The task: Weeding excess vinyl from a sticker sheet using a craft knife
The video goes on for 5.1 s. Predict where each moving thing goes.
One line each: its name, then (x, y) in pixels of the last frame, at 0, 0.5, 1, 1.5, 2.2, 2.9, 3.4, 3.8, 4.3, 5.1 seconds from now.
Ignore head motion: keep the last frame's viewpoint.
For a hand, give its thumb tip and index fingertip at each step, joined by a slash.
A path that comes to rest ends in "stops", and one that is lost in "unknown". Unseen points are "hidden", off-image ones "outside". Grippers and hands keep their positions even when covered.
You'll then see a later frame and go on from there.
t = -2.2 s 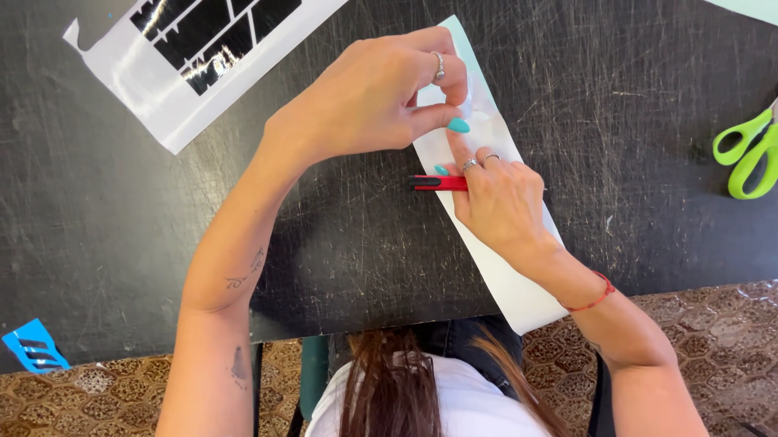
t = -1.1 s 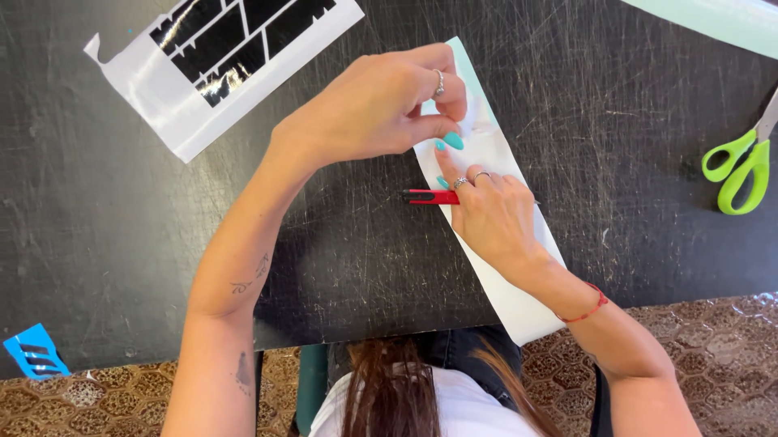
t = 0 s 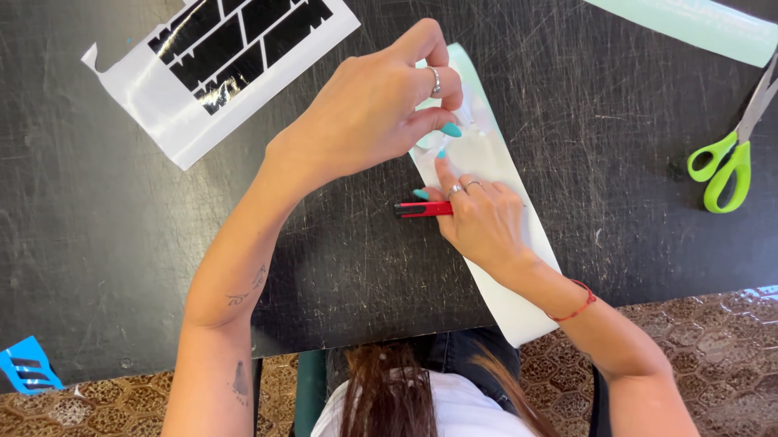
mint and white vinyl sticker sheet: (479, 194) (485, 174) (468, 159) (470, 157) (474, 160) (474, 159) stops
red and black craft knife: (447, 209) (464, 177) (476, 174) (477, 172) (479, 168) (476, 171) (474, 173) (472, 171) (467, 173) (460, 184)
left hand: (449, 117)/(439, 114) (436, 109)/(446, 109) (465, 133)/(460, 136) (476, 110)/(462, 102) (479, 90)/(449, 97) (475, 100)/(453, 108) (476, 104)/(456, 119) (478, 104)/(456, 116) (486, 103)/(456, 115) (477, 97)/(456, 110)
right hand: (428, 189)/(441, 157) (462, 175)/(459, 122) (466, 170)/(480, 167) (463, 169)/(463, 123) (465, 169)/(476, 115) (461, 169)/(468, 124) (464, 169)/(468, 129) (466, 170)/(460, 136) (466, 168)/(448, 129) (467, 177)/(438, 135)

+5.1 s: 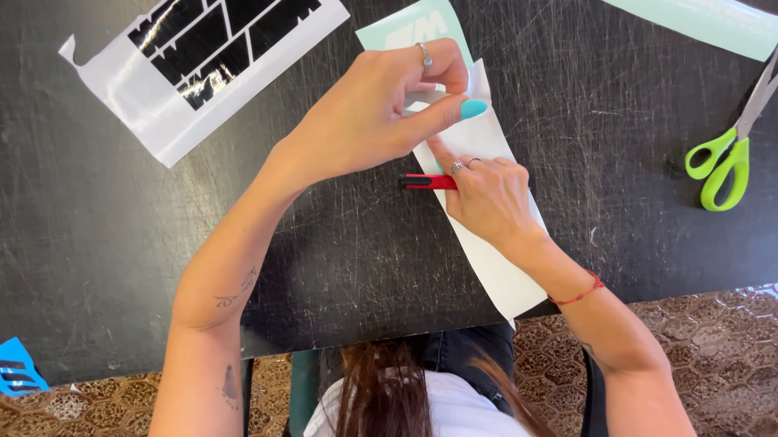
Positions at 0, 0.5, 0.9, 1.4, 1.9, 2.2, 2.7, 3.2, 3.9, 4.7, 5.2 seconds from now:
mint and white vinyl sticker sheet: (459, 158) (464, 150) (470, 122) (467, 129) (470, 140) (476, 143) (470, 146) (466, 144) (462, 145) (458, 150) (447, 150)
red and black craft knife: (453, 183) (458, 172) (461, 162) (488, 169) (496, 181) (494, 180) (491, 180) (487, 185) (474, 189) stops
left hand: (466, 98)/(444, 111) (501, 168)/(480, 172) (481, 92)/(457, 101) (491, 125)/(475, 128) (497, 108)/(473, 117) (487, 142)/(475, 152) (490, 127)/(477, 133) (493, 129)/(477, 133) (485, 122)/(468, 136) (474, 132)/(456, 140) (455, 140)/(444, 150)
right hand: (460, 177)/(431, 134) (451, 172)/(435, 140) (470, 162)/(455, 107) (470, 158)/(492, 166) (484, 183)/(481, 122) (490, 179)/(484, 135) (486, 182)/(496, 170) (483, 182)/(478, 160) (489, 190)/(446, 146) (444, 195)/(462, 168) (444, 196)/(483, 200)

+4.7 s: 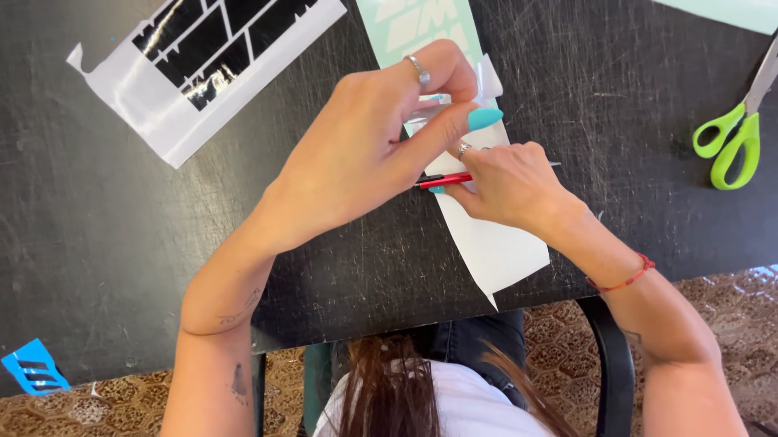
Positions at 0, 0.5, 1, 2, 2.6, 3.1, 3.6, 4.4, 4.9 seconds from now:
mint and white vinyl sticker sheet: (457, 134) (449, 133) (456, 136) (445, 152) (454, 147) (460, 167) (486, 188) stops
red and black craft knife: (470, 176) (472, 178) (479, 201) (483, 141) (501, 154) (542, 170) (563, 151) (566, 165) (609, 169)
left hand: (468, 106)/(451, 115) (450, 116)/(440, 127) (473, 111)/(446, 121) (462, 78)/(430, 95) outside (407, 7)/(413, 34) (481, 206)/(509, 98) (444, 165)/(546, 92) (454, 175)/(561, 124)
right hand: (446, 184)/(464, 156) (447, 184)/(485, 186) (453, 185)/(457, 148) (455, 139)/(466, 126) (468, 168)/(480, 169) (499, 192)/(506, 196) (513, 173)/(510, 176) (514, 193)/(520, 191) (539, 195)/(541, 191)

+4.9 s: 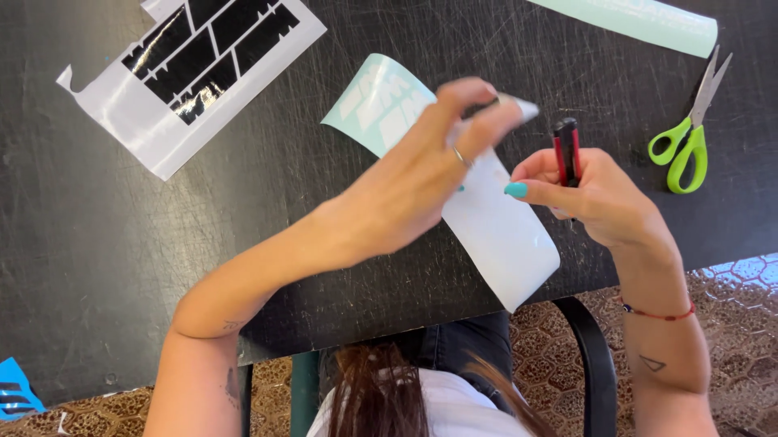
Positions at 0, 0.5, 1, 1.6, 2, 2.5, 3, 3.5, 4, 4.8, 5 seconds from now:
mint and white vinyl sticker sheet: (459, 180) (440, 168) (427, 171) (436, 187) (423, 186) stops
red and black craft knife: (569, 165) (536, 211) (535, 212) (477, 211) (460, 229) (456, 238) (470, 209) (512, 157) (509, 268) (558, 173) (519, 161)
left hand: (431, 171)/(519, 119) (429, 171)/(480, 193) (428, 229)/(428, 211) (402, 250)/(405, 237) (360, 266)/(384, 247) (367, 250)/(353, 251) (339, 245)/(329, 226) (358, 202)/(371, 193) (427, 225)/(435, 250) (381, 193)/(397, 192) (390, 205)/(412, 196)
right hand: (510, 191)/(512, 188) (514, 215)/(498, 233) (506, 213)/(475, 209) (445, 211)/(422, 209) (428, 236)/(439, 268) (421, 246)/(447, 285) (441, 211)/(430, 234) (468, 168)/(468, 170) (459, 226)/(491, 220) (480, 165)/(488, 163) (440, 182)/(448, 178)

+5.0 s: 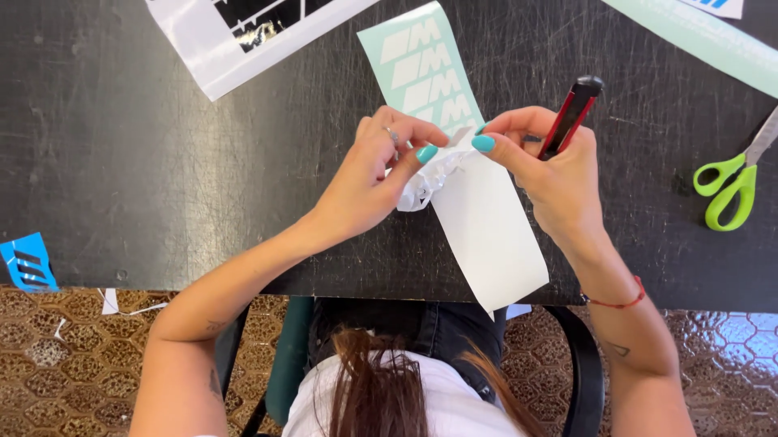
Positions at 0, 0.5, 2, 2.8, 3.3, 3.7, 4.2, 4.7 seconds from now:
red and black craft knife: (560, 131) (546, 130) (478, 85) stops
left hand: (422, 150)/(446, 146) (412, 137)/(429, 113) (403, 138)/(415, 118) (400, 138)/(414, 113) (402, 140)/(419, 117) stops
right hand: (477, 138)/(485, 138) (465, 142)/(476, 149) (444, 99)/(452, 104) (450, 97)/(454, 101) (446, 104)/(449, 107) stops

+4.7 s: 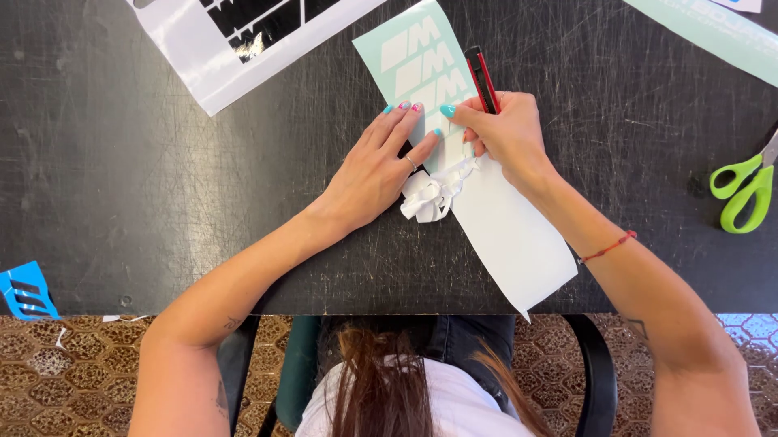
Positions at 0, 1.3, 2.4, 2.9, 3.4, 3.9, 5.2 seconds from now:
mint and white vinyl sticker sheet: (463, 160) (463, 160) (468, 158) (481, 119) (483, 112) (481, 109) (469, 122)
red and black craft knife: (487, 93) (488, 92) (609, 91) (513, 192) (508, 171) (505, 173) (476, 184)
left hand: (412, 151)/(430, 136) (411, 151)/(427, 133) (407, 154)/(448, 128) (452, 66)/(453, 77) (469, 105)/(466, 102) (469, 114)/(466, 104) (447, 105)/(442, 106)
right hand: (453, 116)/(456, 115) (455, 114)/(457, 115) (594, 59)/(613, 51) (517, 167)/(499, 138) (502, 145)/(502, 113) (501, 146)/(500, 116) (488, 171)/(463, 128)

